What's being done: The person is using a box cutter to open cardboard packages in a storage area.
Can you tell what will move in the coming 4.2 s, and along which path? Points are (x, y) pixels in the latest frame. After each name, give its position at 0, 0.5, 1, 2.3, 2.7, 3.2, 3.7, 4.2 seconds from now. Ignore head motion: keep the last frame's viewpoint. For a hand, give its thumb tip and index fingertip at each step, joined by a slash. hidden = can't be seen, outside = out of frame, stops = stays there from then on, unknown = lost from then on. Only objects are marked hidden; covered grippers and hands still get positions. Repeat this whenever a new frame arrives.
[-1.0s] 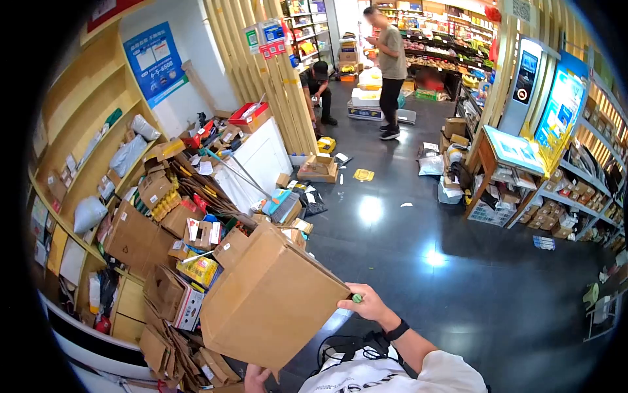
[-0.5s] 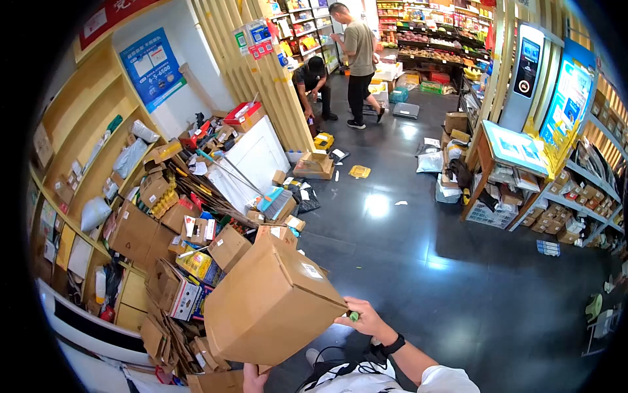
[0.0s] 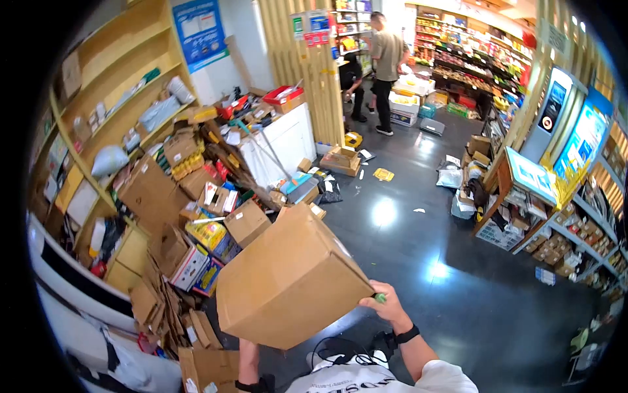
taped brown cardboard box: (289, 280) (251, 339) outside (170, 378) (167, 367) (169, 374) (181, 383) (181, 382)
green box cutter: (379, 298) (336, 348) (244, 378) hidden (182, 343) (175, 337) (190, 355) (188, 353)
left hand: (253, 324)/(249, 312) (244, 391)/(228, 365) outside outside (154, 386)/(160, 387) outside outside outside
right hand: (357, 302)/(356, 293) (322, 344)/(321, 345) (233, 383)/(235, 378) (187, 362)/(189, 363) (179, 351)/(180, 351) (169, 339)/(175, 344) (186, 356)/(190, 353) (185, 355)/(187, 352)

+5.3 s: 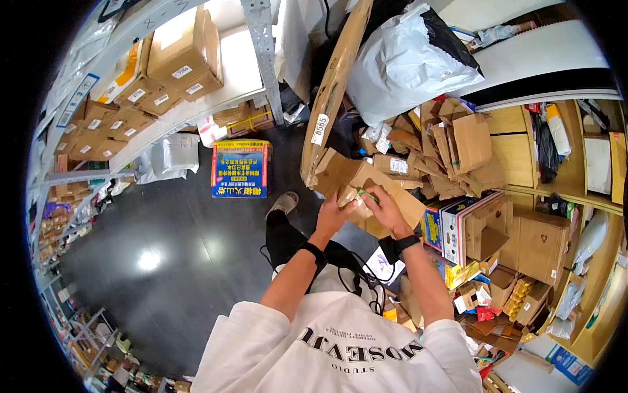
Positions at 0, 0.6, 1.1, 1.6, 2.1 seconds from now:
taped brown cardboard box: (378, 199) (378, 212) (383, 212) (388, 213) (391, 210)
green box cutter: (364, 195) (366, 206) (369, 206) (376, 209) (388, 212)
left hand: (354, 202)/(341, 186) (356, 209)/(342, 197) (358, 210)/(345, 198) (360, 208)/(347, 197) (364, 204)/(349, 193)
right hand: (365, 196)/(367, 191) (367, 207)/(370, 203) (370, 210)/(375, 206) (378, 212)/(383, 209) (389, 213)/(393, 211)

